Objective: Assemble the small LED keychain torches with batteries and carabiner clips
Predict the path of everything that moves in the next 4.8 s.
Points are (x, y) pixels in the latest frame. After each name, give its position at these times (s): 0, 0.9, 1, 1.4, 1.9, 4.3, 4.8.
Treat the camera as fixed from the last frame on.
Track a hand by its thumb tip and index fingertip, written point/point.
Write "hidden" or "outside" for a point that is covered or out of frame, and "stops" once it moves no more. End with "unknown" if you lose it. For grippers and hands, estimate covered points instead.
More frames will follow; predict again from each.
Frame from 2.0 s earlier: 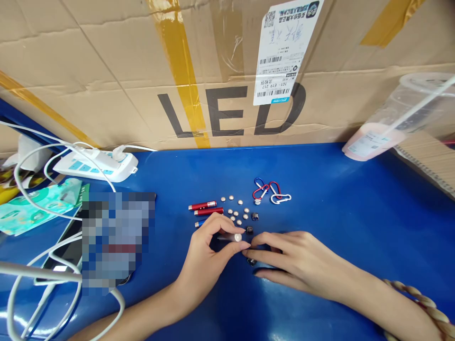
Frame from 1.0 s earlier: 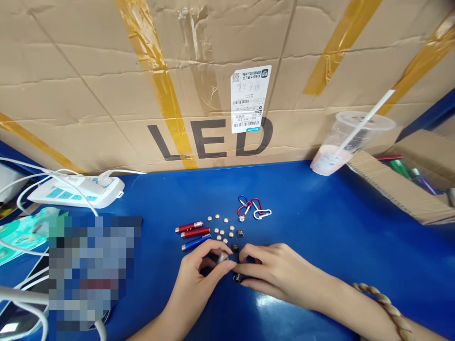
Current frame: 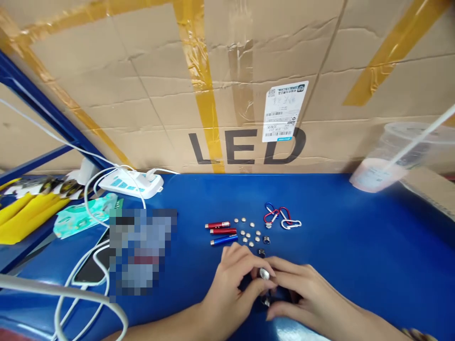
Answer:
silver torch body: (263, 274) (267, 267) (267, 265) (267, 268) (268, 267) hidden (266, 271)
metal torch end cap: (266, 300) (262, 293) (263, 291) (263, 298) (266, 295) hidden (262, 303)
right hand: (264, 317)/(260, 301) (258, 302)/(261, 295) (257, 299)/(261, 293) (258, 306)/(261, 300) (261, 300)/(262, 298) unknown

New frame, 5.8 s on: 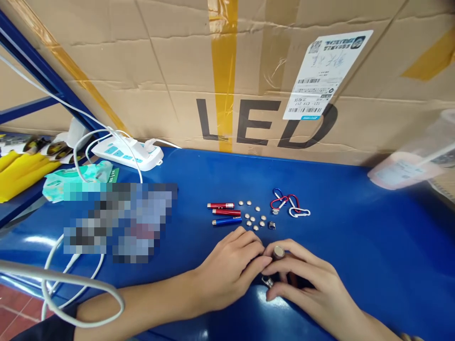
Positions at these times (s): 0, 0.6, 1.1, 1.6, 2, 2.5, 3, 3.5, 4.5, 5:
silver torch body: (276, 254) (270, 259) (266, 253) (259, 245) (256, 251) (261, 252) (265, 254) (269, 267) (268, 263) (272, 262)
metal torch end cap: (267, 281) (272, 294) (282, 262) (284, 243) (282, 244) (285, 250) (279, 254) (279, 271) (276, 265) (278, 264)
left hand: (268, 254)/(265, 271) (267, 270)/(273, 275) (268, 264)/(276, 260) (264, 252)/(270, 249) (267, 252)/(271, 252) (269, 256)/(276, 254) (272, 256)/(282, 256) (273, 265)/(277, 278) (266, 264)/(277, 266) (269, 264)/(284, 259)
right hand: (264, 288)/(266, 281) (266, 298)/(267, 290) (280, 262)/(274, 257) (284, 250)/(284, 243) (286, 248)/(280, 244) (286, 253)/(283, 254) (282, 253)/(282, 260) (274, 265)/(280, 272) (270, 261)/(279, 269) (275, 263)/(278, 268)

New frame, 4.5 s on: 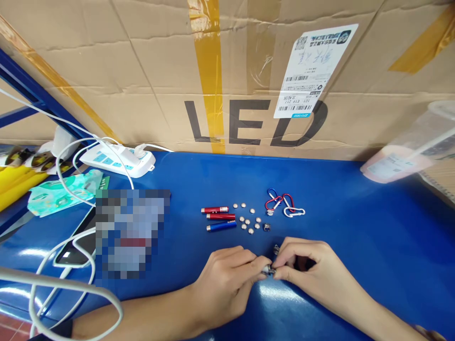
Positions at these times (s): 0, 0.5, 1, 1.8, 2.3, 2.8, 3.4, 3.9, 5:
silver torch body: (264, 269) (267, 267) (260, 260) (262, 270) (266, 280) (267, 276) (253, 260) (259, 272) (245, 247)
metal torch end cap: (272, 270) (274, 269) (272, 262) (277, 273) (277, 282) (274, 278) (268, 260) (274, 273) (258, 245)
left hand: (261, 270)/(273, 271) (264, 270)/(279, 263) (261, 259)/(274, 263) (267, 276)/(277, 271) (267, 278)/(269, 292) (267, 277)/(271, 286) (262, 262)/(268, 261) (265, 276)/(269, 282) (255, 249)/(260, 245)
right hand: (266, 266)/(275, 273) (271, 268)/(274, 273) (268, 264)/(278, 272) (270, 270)/(280, 281) (279, 275)/(279, 294) (272, 267)/(287, 299) (276, 266)/(273, 257) (279, 264)/(277, 278) (275, 254)/(273, 240)

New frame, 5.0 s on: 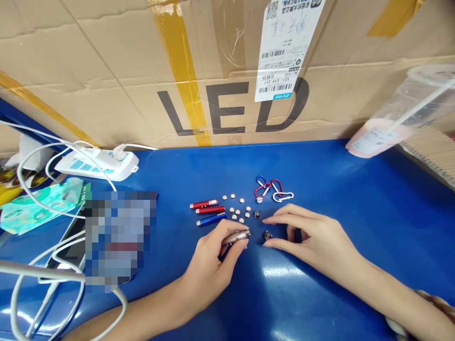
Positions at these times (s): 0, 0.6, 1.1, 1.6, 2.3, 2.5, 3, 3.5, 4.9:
silver torch body: (235, 238) (230, 233) (229, 232) (230, 235) (229, 245) (229, 243) (233, 244) (237, 249) (248, 255)
metal torch end cap: (247, 234) (240, 224) (238, 223) (236, 230) (231, 229) (231, 228) (235, 235) (240, 243) (255, 247)
silver carabiner clip: (283, 197) (282, 198) (278, 207) (276, 248) (260, 244) (259, 238) (259, 254) (260, 259) (260, 243)
left hand: (244, 239)/(249, 234) (237, 229)/(242, 227) (236, 228)/(241, 224) (236, 230)/(240, 252) (252, 240)/(239, 252) (252, 240)/(239, 250) (249, 239)/(237, 257) (253, 245)/(239, 263) (259, 253)/(255, 276)
right hand: (265, 241)/(263, 227) (282, 206)/(281, 200) (281, 215)/(278, 214) (266, 246)/(267, 244) (260, 251)/(244, 236) (262, 242)/(248, 243) (261, 261)/(244, 244) (265, 259)/(258, 257) (270, 249)/(257, 237)

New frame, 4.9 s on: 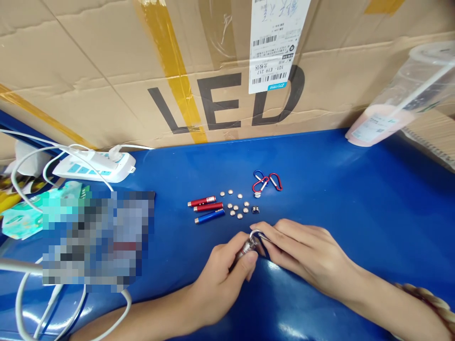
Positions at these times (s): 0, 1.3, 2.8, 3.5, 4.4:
silver torch body: (245, 250) (192, 173) stops
metal torch end cap: (252, 242) (202, 168) stops
silver carabiner clip: (258, 238) (210, 170) stops
blue torch body: (210, 217) (210, 217) (229, 248) (237, 262) (239, 236)
button cell battery: (240, 216) (240, 216) (239, 217) (249, 235) (255, 239)
left hand: (257, 248)/(253, 271) (223, 191)/(220, 184) (236, 244)/(233, 249) (241, 257)/(238, 263) (246, 241)/(249, 228)
right hand: (266, 244)/(254, 233) (266, 237)/(248, 228) (253, 251)/(239, 216) (258, 239)/(248, 231) (258, 239)/(256, 239)

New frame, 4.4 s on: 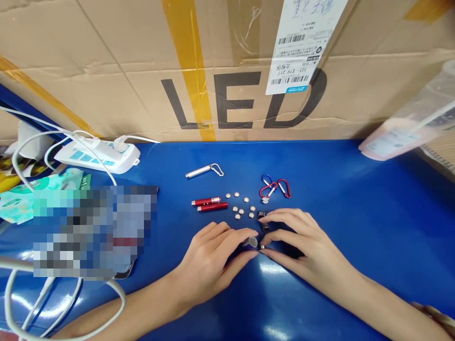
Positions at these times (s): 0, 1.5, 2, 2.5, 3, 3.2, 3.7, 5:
blue torch body: (247, 243) (253, 257) (250, 259) (233, 244) (232, 248) (232, 249) (233, 249) (223, 232)
button cell battery: (262, 246) (265, 258) (260, 259) (245, 236) (242, 237) (242, 238) (243, 239) hidden
button cell battery: (237, 216) (237, 216) (237, 216) (237, 216) (239, 217) (239, 217) (239, 216) (244, 235)
left hand: (254, 249)/(257, 235) (256, 262)/(262, 251) (256, 263)/(257, 258) (241, 240)/(246, 237) (240, 240)/(240, 245) (240, 241)/(240, 246) (240, 241)/(242, 246) (239, 234)/(249, 227)
right hand: (264, 247)/(263, 247) (268, 264)/(265, 263) (264, 267)/(259, 267) (285, 213)/(274, 201) (279, 219)/(268, 208) (278, 220)/(267, 208) (279, 222)/(266, 206) (275, 227)/(263, 218)

